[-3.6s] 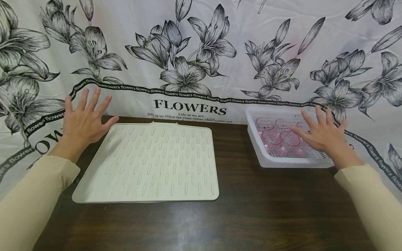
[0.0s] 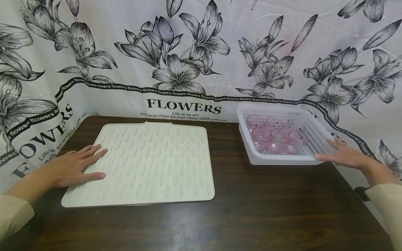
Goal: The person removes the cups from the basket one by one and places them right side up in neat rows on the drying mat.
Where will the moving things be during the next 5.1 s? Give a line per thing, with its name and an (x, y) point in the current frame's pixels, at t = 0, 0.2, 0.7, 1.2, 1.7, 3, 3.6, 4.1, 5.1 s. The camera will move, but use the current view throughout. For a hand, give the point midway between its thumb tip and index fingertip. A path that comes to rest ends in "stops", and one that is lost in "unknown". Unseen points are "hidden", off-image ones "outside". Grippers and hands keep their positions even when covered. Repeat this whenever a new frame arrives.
white plastic basket: (286, 135) (283, 135) (279, 135) (272, 136) (266, 137) (259, 138) stops
right hand: (322, 147) (319, 147) (314, 148) (307, 147) (300, 148) (289, 144) (279, 137) (276, 135) (270, 137)

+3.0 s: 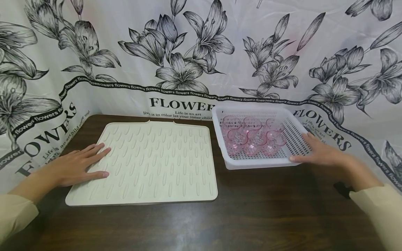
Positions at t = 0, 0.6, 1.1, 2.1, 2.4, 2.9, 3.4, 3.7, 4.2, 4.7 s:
clear pink cup: (273, 142) (273, 142) (273, 142) (273, 142) (273, 142) (272, 143) (273, 140) (274, 137) (275, 128) (266, 121)
right hand: (293, 145) (283, 138) (280, 135) (274, 137) (271, 139) (271, 140) (272, 137) (274, 133) (274, 122) (265, 114)

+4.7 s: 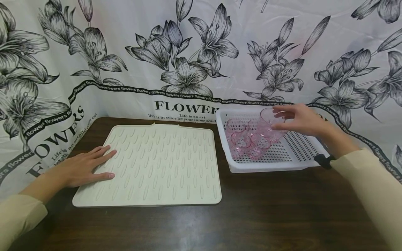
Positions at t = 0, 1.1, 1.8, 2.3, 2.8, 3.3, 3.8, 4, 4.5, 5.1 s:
clear pink cup: (271, 123) (221, 132) (196, 155) (194, 171) stops
right hand: (269, 117) (219, 128) (192, 152) (188, 168) (189, 170) (193, 163) (213, 129) (225, 119) (248, 113) (264, 112)

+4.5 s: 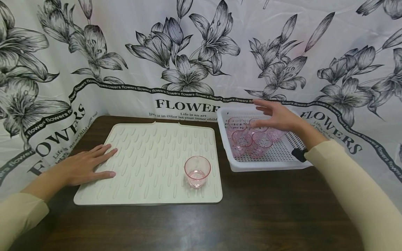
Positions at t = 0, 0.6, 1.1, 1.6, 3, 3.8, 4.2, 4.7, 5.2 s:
clear pink cup: (277, 132) (277, 132) (277, 132) (277, 132) (277, 128) (274, 118) (272, 116) (256, 114) (231, 112)
right hand: (249, 112) (265, 110) (273, 112) (276, 114) (278, 125) (272, 113) (270, 110) (254, 107) (229, 106)

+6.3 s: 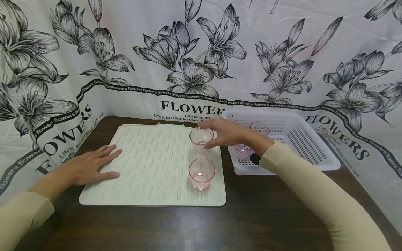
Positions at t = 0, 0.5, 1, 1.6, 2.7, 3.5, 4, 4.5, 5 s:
right hand: (196, 136) (194, 140) (194, 140) (203, 132) (263, 137) (265, 143) (262, 144) (262, 145) (265, 140)

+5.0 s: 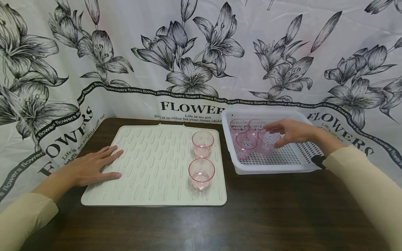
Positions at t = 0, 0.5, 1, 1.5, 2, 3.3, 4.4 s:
clear pink cup: (268, 142) (267, 133) (261, 124) (248, 122) (226, 120) (171, 155) (164, 172)
right hand: (266, 138) (266, 128) (259, 118) (246, 116) (224, 115) (166, 151) (158, 169)

